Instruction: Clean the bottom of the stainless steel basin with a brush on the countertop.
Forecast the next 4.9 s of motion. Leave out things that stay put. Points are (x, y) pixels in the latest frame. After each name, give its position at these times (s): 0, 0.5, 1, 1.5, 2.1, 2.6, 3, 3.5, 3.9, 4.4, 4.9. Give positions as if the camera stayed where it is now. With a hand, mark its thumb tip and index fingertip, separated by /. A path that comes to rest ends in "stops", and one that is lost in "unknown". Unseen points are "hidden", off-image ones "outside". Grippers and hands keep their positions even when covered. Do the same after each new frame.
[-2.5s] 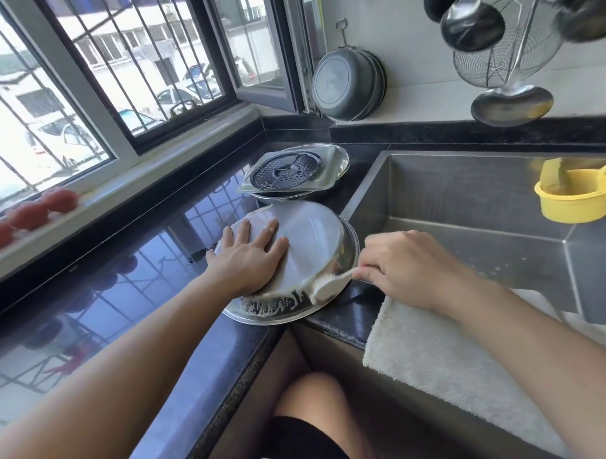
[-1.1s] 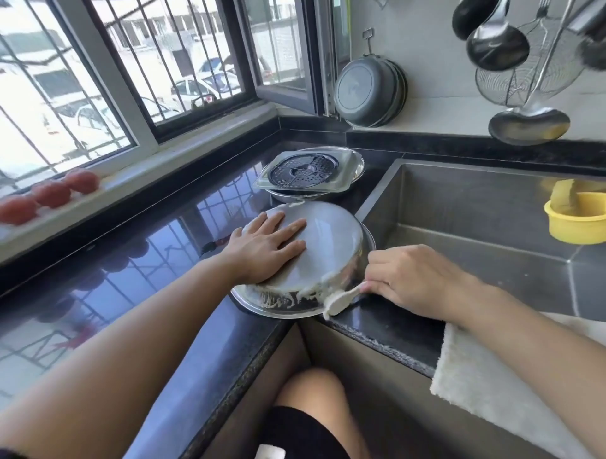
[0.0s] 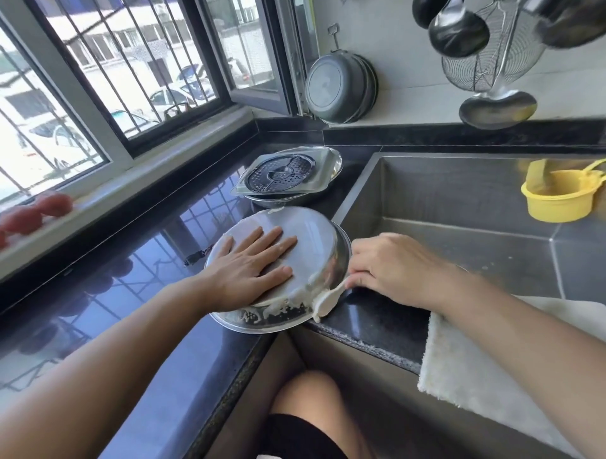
small white scrub brush: (331, 297) (343, 278) (340, 287) (341, 277) (334, 279) (361, 273) (361, 270) (362, 267) (351, 281) (366, 267) (365, 276)
left hand: (289, 265)/(296, 232) (286, 263)/(285, 234) (273, 228)/(257, 215) (279, 231)/(268, 215) (279, 232)/(268, 215) (279, 232)/(269, 214) (277, 235)/(273, 216) (279, 235)/(280, 214) (282, 237)/(283, 216) stops
right hand: (339, 278)/(351, 281) (355, 262)/(365, 262) (349, 266)/(355, 268) (356, 259)/(359, 263) (347, 266)/(353, 269) (370, 252)/(376, 256) (368, 251)/(372, 253) (370, 250)/(376, 251) (360, 262)/(365, 263) (375, 248)/(380, 250) (368, 258)/(375, 259)

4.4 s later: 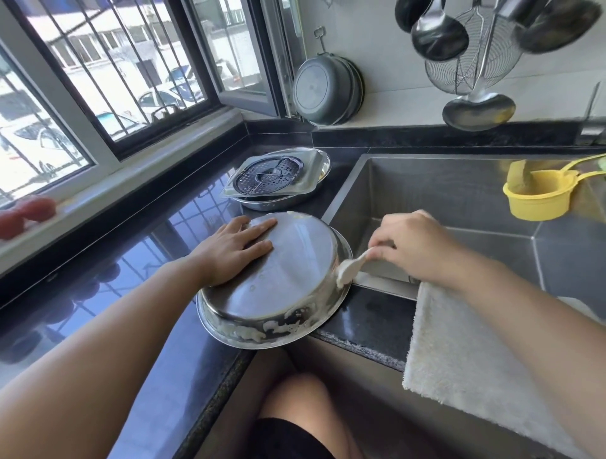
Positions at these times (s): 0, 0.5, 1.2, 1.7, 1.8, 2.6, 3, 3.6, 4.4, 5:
stainless steel basin: (275, 277) (274, 277) (276, 277) (273, 275) (274, 274) (278, 280) (278, 281) (278, 287) (275, 293) (277, 295)
small white scrub brush: (353, 267) (352, 277) (334, 299) (325, 301) (344, 270) (340, 291) (338, 296) (350, 286) (348, 278) (344, 275)
left hand: (270, 241)/(275, 219) (270, 240)/(274, 217) (265, 233)/(264, 214) (268, 233)/(251, 228) (269, 233)/(251, 220) (281, 237)/(274, 216) (293, 232)/(283, 211) (300, 238)/(302, 213) (305, 243)/(316, 220) (306, 244)/(318, 220)
right hand: (362, 248)/(366, 250) (355, 258)/(361, 259) (342, 278)/(351, 279) (335, 279)/(343, 279) (353, 254)/(363, 256) (348, 274)/(357, 276) (341, 276)/(350, 272) (353, 266)/(365, 262) (355, 260)/(363, 258) (352, 267)/(361, 267)

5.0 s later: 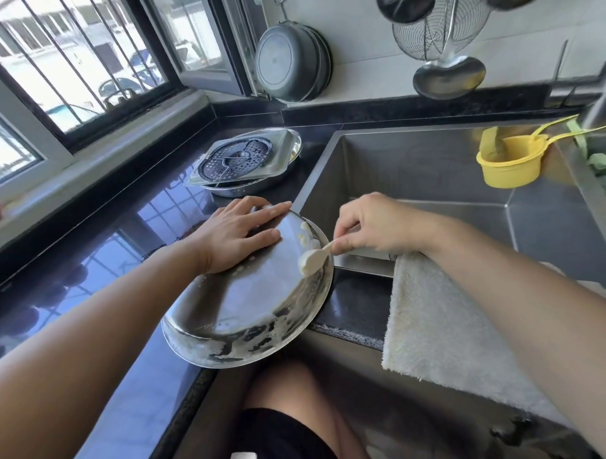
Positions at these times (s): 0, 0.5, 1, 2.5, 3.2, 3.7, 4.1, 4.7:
stainless steel basin: (248, 285) (252, 277) (254, 260) (238, 270) (229, 267) stops
small white scrub brush: (318, 257) (324, 282) (329, 229) (190, 226) (236, 194) (233, 196) (205, 222) (186, 253)
left hand: (277, 228)/(290, 202) (274, 214)/(280, 193) (208, 196)/(205, 186) (152, 308)/(172, 313) (178, 311)/(161, 311) stops
right hand: (327, 248)/(336, 248) (329, 259)/(342, 254) (337, 225)/(346, 231) (202, 229)/(193, 232) (255, 194)/(254, 204) (247, 196)/(237, 206) (224, 218)/(220, 227) (200, 250)/(197, 253)

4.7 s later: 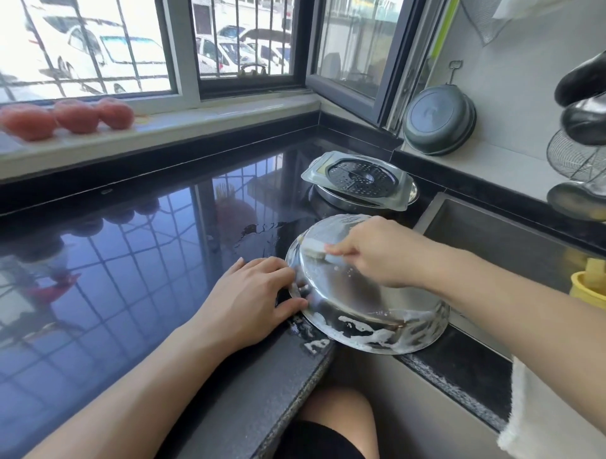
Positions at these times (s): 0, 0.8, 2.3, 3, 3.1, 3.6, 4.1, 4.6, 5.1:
small white scrub brush: (320, 248) (320, 268) (351, 301) (358, 289) (366, 302) (369, 310) (417, 303) (448, 298) (431, 306)
left hand: (307, 297)/(285, 294) (308, 297)/(288, 294) (307, 295)/(288, 297) (304, 292)/(290, 294) (303, 293)/(290, 294) (302, 291)/(290, 294) (299, 288)/(293, 289) (308, 290)/(297, 293) (325, 304)/(298, 296)
right hand: (340, 252)/(325, 251) (334, 270)/(321, 269) (366, 302)/(346, 297) (374, 289)/(354, 284) (384, 305)/(361, 300) (391, 319)/(360, 305) (434, 308)/(404, 300) (465, 307)/(441, 299) (447, 326)/(424, 305)

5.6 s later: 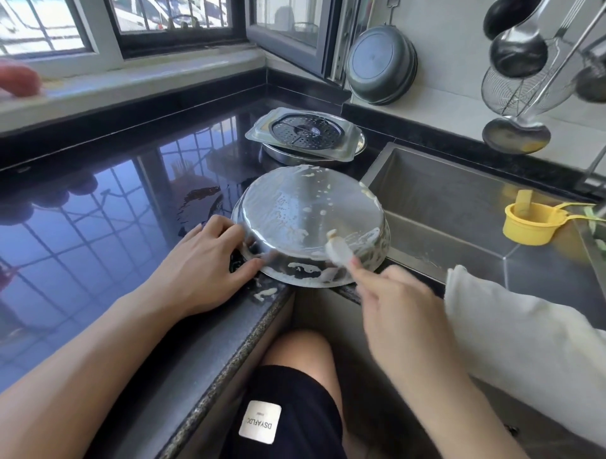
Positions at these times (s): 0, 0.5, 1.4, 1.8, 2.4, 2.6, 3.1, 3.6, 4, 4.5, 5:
small white scrub brush: (343, 255) (268, 243) (295, 218) (283, 214) (301, 177) (307, 174) (331, 172) (340, 174) (331, 172) (317, 191) (302, 209)
left hand: (269, 257)/(245, 254) (254, 259)/(244, 256) (250, 250)/(237, 258) (246, 249)/(231, 259) (266, 267)/(233, 261) (266, 267)/(239, 261) (266, 265)/(239, 260) (267, 268)/(235, 264) (266, 267)/(237, 264) (266, 268)/(240, 262) (266, 266)/(243, 260)
right hand: (360, 287)/(341, 253) (294, 276)/(273, 237) (311, 222)/(297, 219) (296, 217)/(285, 215) (318, 180)/(301, 178) (329, 178)/(312, 181) (352, 174)/(332, 179) (359, 179)/(346, 180) (347, 177)/(330, 184) (340, 194)/(318, 196) (329, 213)/(312, 211)

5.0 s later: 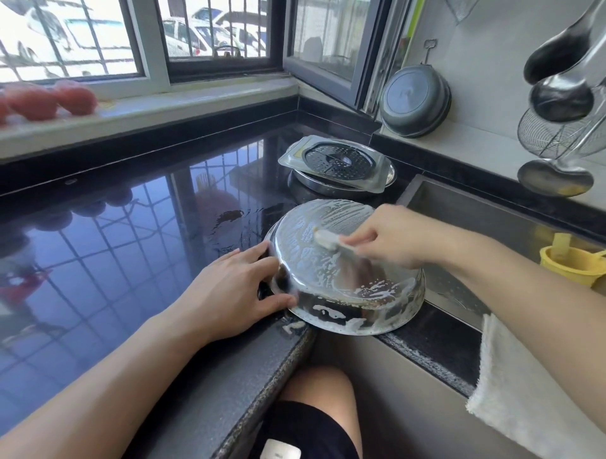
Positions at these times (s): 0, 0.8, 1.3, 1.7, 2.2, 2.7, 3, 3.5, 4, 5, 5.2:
small white scrub brush: (333, 240) (350, 253) (368, 247) (332, 280) (310, 268) (369, 260) (379, 268) (411, 258) (427, 266) (371, 263) (390, 241)
right hand: (361, 246)/(343, 242) (373, 258)/(356, 256) (378, 250)/(363, 251) (347, 285)/(331, 279) (326, 273)/(312, 269) (379, 268)/(361, 261) (390, 274)/(373, 266) (419, 266)/(399, 259) (442, 275)/(417, 265) (391, 268)/(374, 265) (404, 250)/(384, 250)

